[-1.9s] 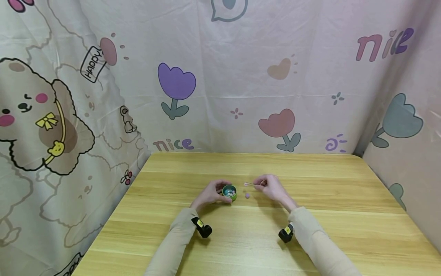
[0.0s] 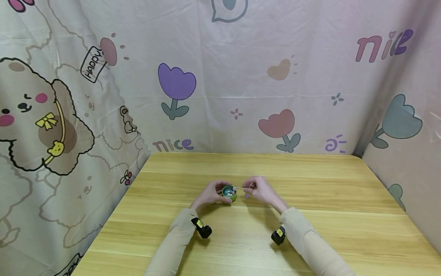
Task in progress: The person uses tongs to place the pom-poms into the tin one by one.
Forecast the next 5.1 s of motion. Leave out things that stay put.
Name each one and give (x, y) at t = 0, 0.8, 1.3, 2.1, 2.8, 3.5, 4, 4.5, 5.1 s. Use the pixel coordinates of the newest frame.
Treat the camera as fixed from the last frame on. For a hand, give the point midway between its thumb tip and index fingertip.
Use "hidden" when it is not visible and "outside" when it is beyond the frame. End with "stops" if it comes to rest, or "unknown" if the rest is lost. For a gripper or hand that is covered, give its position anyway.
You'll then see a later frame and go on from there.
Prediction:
small wooden tongs: (243, 189) (251, 191) (257, 194) (255, 194) (256, 193) (255, 193) (253, 191) (249, 189) (244, 188)
purple pom-pom: (247, 196) (247, 196) (247, 196) (247, 196) (248, 196) (246, 194) (244, 192) (240, 190) (236, 189)
right hand: (239, 191) (248, 193) (253, 198) (252, 198) (253, 198) (252, 197) (250, 194) (245, 192) (241, 191)

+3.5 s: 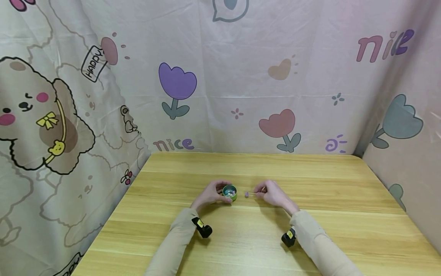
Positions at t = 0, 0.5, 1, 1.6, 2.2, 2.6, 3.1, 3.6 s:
small wooden tongs: (256, 192) (253, 191) (249, 189) (245, 188) (244, 188) (255, 188) (265, 192) hidden
purple pom-pom: (247, 194) (244, 192) (240, 189) (236, 188) (232, 191) hidden hidden hidden
right hand: (252, 197) (250, 194) (245, 192) (241, 191) (241, 190) (252, 192) (263, 196) unknown

